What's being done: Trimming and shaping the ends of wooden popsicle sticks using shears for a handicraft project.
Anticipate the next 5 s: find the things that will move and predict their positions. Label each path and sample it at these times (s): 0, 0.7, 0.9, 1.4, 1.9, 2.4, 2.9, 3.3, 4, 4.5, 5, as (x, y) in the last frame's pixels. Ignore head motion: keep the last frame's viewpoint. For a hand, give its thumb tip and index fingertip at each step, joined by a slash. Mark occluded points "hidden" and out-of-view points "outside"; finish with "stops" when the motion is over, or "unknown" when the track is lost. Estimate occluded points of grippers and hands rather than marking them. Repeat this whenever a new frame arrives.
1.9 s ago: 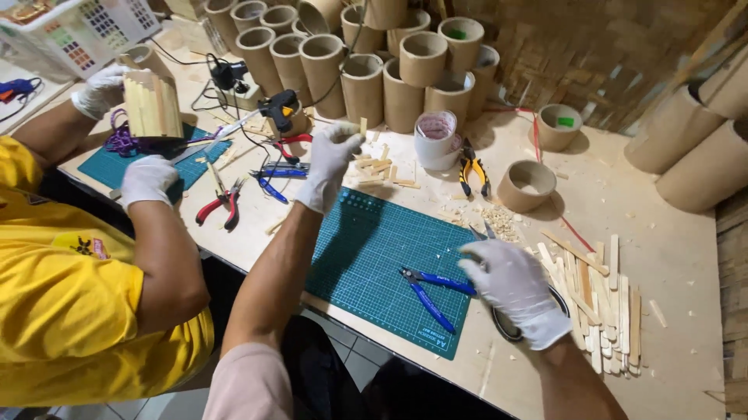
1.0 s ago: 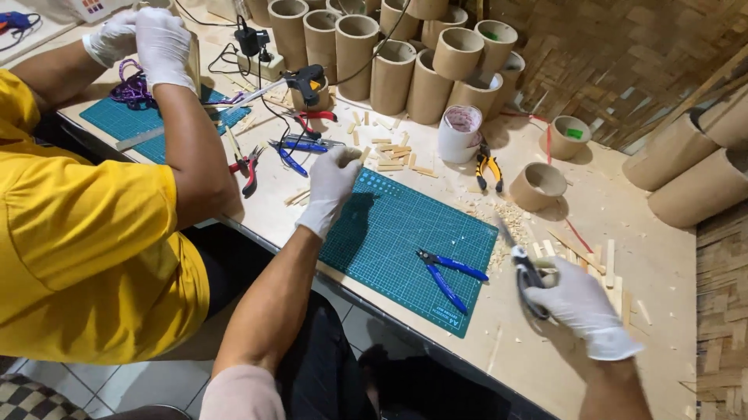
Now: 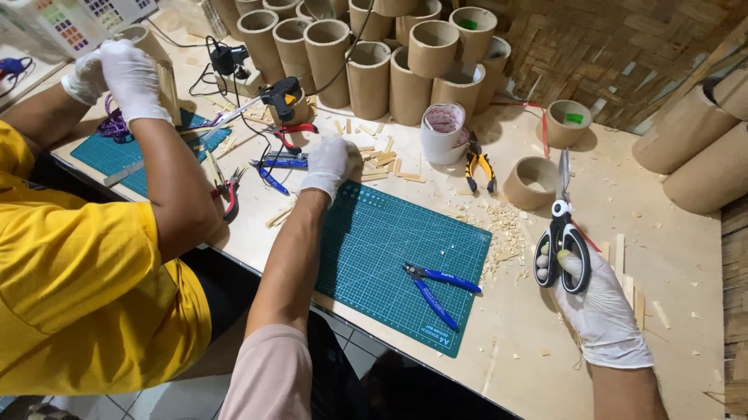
black and white scissors: (561, 219) (550, 223) (553, 224) (526, 225) (527, 244) (511, 248) (427, 277) (418, 271) (419, 277) (425, 277) (419, 281)
short popsicle stick piece: hidden hidden hidden (449, 241) (483, 269) (469, 269) (394, 226) (388, 228) (396, 232) (399, 235) (401, 238)
left hand: (358, 163)/(359, 157) (368, 151)/(363, 152) (356, 129)/(361, 133) (451, 251)/(461, 223) (477, 277)/(472, 252) (473, 270)/(469, 267) (393, 226)/(394, 233) (389, 230)/(386, 235) (395, 235)/(392, 241) (402, 233)/(397, 242) (401, 237)/(402, 240)
right hand: (555, 256)/(567, 221) (546, 259)/(544, 233) (556, 257)/(561, 220) (492, 270)/(514, 226) (493, 270)/(508, 253) (477, 277)/(496, 259) (416, 331)/(415, 276) (406, 322)/(406, 274) (403, 321)/(407, 274) (407, 311)/(413, 279) (405, 310)/(413, 274)

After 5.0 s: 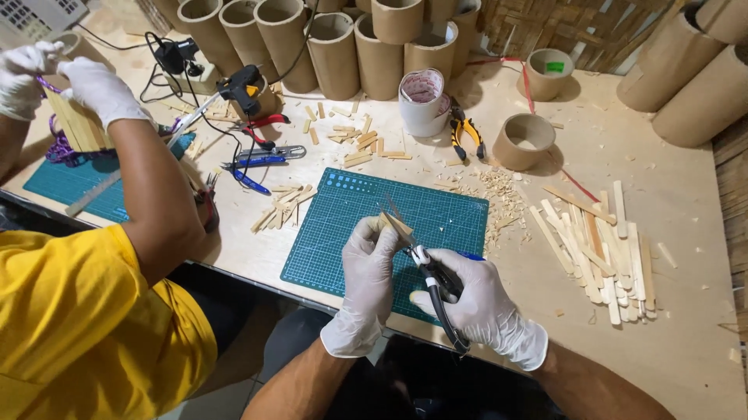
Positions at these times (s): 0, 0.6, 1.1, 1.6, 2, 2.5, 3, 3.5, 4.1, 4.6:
black and white scissors: (423, 266) (423, 266) (424, 262) (430, 261) (443, 273) (445, 271) (445, 268) (437, 267) (444, 277) (427, 283)
short popsicle stick piece: (397, 225) (398, 230) (396, 225) (386, 215) (361, 210) (391, 217) (400, 219) (405, 219) (394, 231) (399, 228)
left hand: (397, 224)/(399, 227) (397, 224)/(398, 232) (399, 227)/(403, 234) (396, 215)/(391, 221) (369, 214)/(354, 223) (398, 224)/(388, 196) (412, 230)/(403, 202) (413, 231)/(412, 215) (425, 240)/(415, 235) (417, 236)/(402, 246)
right hand: (413, 299)/(415, 259) (413, 296)/(417, 255) (412, 297)/(418, 254) (432, 303)/(413, 276) (471, 310)/(428, 295) (463, 306)/(425, 291) (457, 305)/(425, 289) (439, 305)/(425, 286) (467, 310)/(437, 309) (443, 325)/(414, 308)

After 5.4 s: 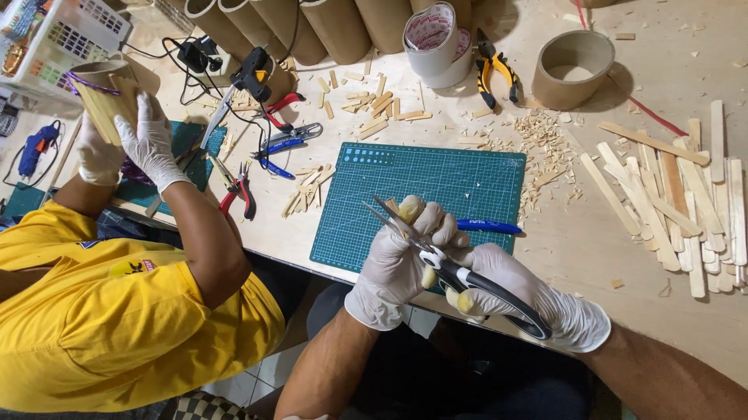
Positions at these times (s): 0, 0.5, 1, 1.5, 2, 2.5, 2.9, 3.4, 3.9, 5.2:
black and white scissors: (441, 261) (438, 264) (435, 265) (438, 271) (502, 192) (500, 199) (502, 199) (507, 192) (507, 199) (517, 203)
short popsicle stick piece: (395, 210) (394, 210) (392, 211) (380, 212) (427, 228) (464, 228) (469, 226) (481, 235) (444, 210) (482, 221)
left hand: (411, 216)/(405, 225) (413, 221)/(404, 226) (412, 227)/(403, 227) (393, 221)/(384, 222) (425, 223)/(427, 228) (454, 220)/(458, 230) (475, 231)/(478, 218) (477, 236)/(482, 227) (438, 214)/(437, 196) (487, 239)/(475, 217)
right hand: (449, 310)/(436, 288) (449, 314)/(442, 280) (440, 318)/(434, 281) (463, 347)/(411, 280) (469, 239)/(465, 198) (461, 229)/(474, 192) (472, 229)/(486, 188) (479, 226)/(493, 191) (478, 221)/(494, 180) (487, 214)/(506, 179)

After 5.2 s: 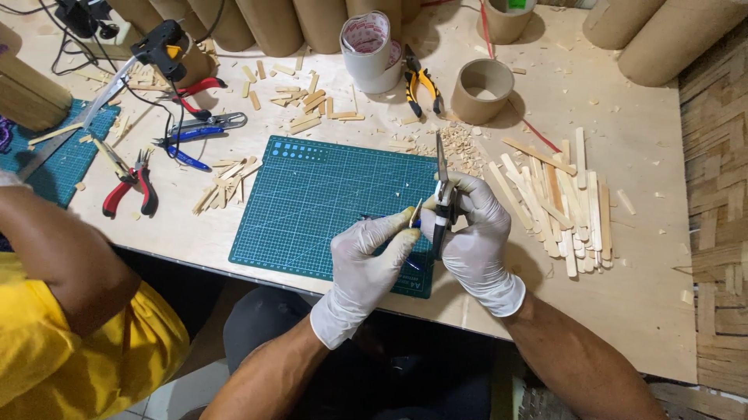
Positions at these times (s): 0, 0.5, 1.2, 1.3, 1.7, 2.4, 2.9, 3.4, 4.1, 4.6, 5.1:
black and white scissors: (444, 198) (435, 196) (457, 170) (466, 165) (452, 183) (439, 184) (493, 141) (429, 186) (442, 184) (404, 215) (393, 230)
short popsicle stick piece: (415, 215) (399, 228) (425, 206) (426, 206) (409, 220) (407, 213) (388, 211) (394, 211) (401, 206) (353, 181) (344, 185)
left hand: (419, 232)/(409, 210) (404, 223)/(394, 206) (412, 228)/(414, 226) (421, 237)/(418, 224) (407, 219)/(397, 217) (406, 214)/(399, 200) (391, 207)/(382, 188) (400, 205)/(386, 196) (407, 213)/(406, 209) (362, 188)/(365, 196) (356, 190)/(359, 199)
right hand: (418, 208)/(436, 176) (405, 241)/(407, 195) (427, 210)/(437, 177) (435, 205)/(445, 177) (413, 232)/(424, 191) (412, 211)/(427, 181) (453, 166)/(479, 141) (399, 220)/(409, 186) (406, 216)/(419, 184) (390, 253)/(388, 223) (383, 269)/(377, 237)

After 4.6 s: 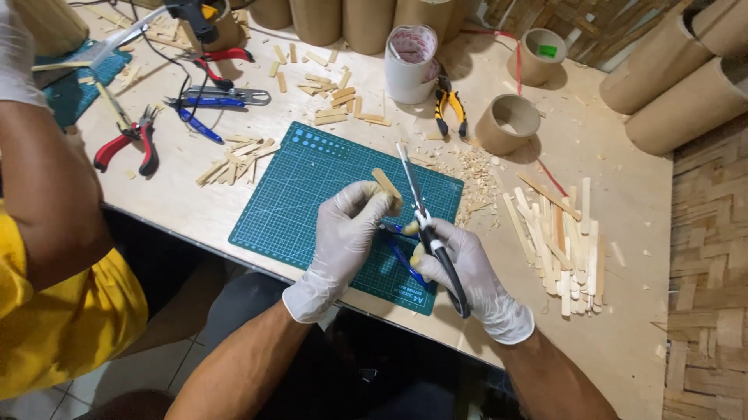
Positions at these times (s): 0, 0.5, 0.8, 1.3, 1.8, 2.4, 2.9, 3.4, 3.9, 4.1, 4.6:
black and white scissors: (425, 228) (414, 241) (413, 237) (414, 239) (417, 238) (466, 206) (468, 202) (476, 200) (442, 211) (413, 229) (414, 231)
short popsicle stick piece: (387, 184) (378, 186) (381, 184) (382, 188) (385, 189) (429, 223) (429, 222) (435, 220) (386, 182) (378, 177) (386, 179)
left hand: (394, 193)/(397, 202) (389, 194)/(390, 203) (391, 195)/(392, 203) (391, 201)/(391, 205) (389, 200)/(394, 208) (427, 234)/(427, 234) (442, 240)/(435, 234) (443, 236)/(439, 230) (394, 193)/(388, 194) stops
right hand: (406, 263)/(406, 233) (399, 278)/(393, 244) (398, 271)/(394, 243) (404, 276)/(393, 244) (402, 271)/(397, 242) (430, 235)/(441, 203) (432, 235)/(441, 202) (437, 231)/(452, 200) (421, 246)/(420, 223) (396, 264)/(398, 239) (394, 262)/(396, 237)

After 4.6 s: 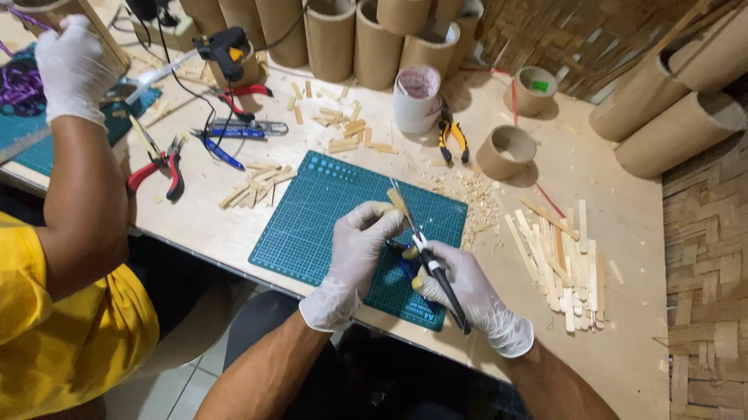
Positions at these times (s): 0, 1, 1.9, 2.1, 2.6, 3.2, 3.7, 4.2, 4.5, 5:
black and white scissors: (424, 251) (428, 255) (431, 257) (431, 256) (431, 256) (428, 259) (430, 258) (430, 261) stops
short popsicle stick piece: (397, 202) (403, 209) (404, 209) (405, 209) (404, 209) (402, 212) (402, 213) (396, 220) stops
left hand: (404, 213)/(398, 215) (414, 218)/(411, 220) (410, 221)/(412, 225) (411, 222)/(411, 226) (409, 219)/(412, 224) (410, 223)/(413, 229) (409, 224)/(411, 225) (410, 231)/(408, 230) (409, 227)/(411, 233) (408, 229)/(411, 236)
right hand: (407, 279)/(407, 256) (410, 283)/(411, 256) (411, 288)/(410, 256) (411, 286)/(410, 256) (410, 287)/(410, 258) (405, 282)/(414, 250) (410, 283)/(419, 247) (413, 293)/(415, 258) (416, 299)/(406, 263) (418, 299)/(409, 262)

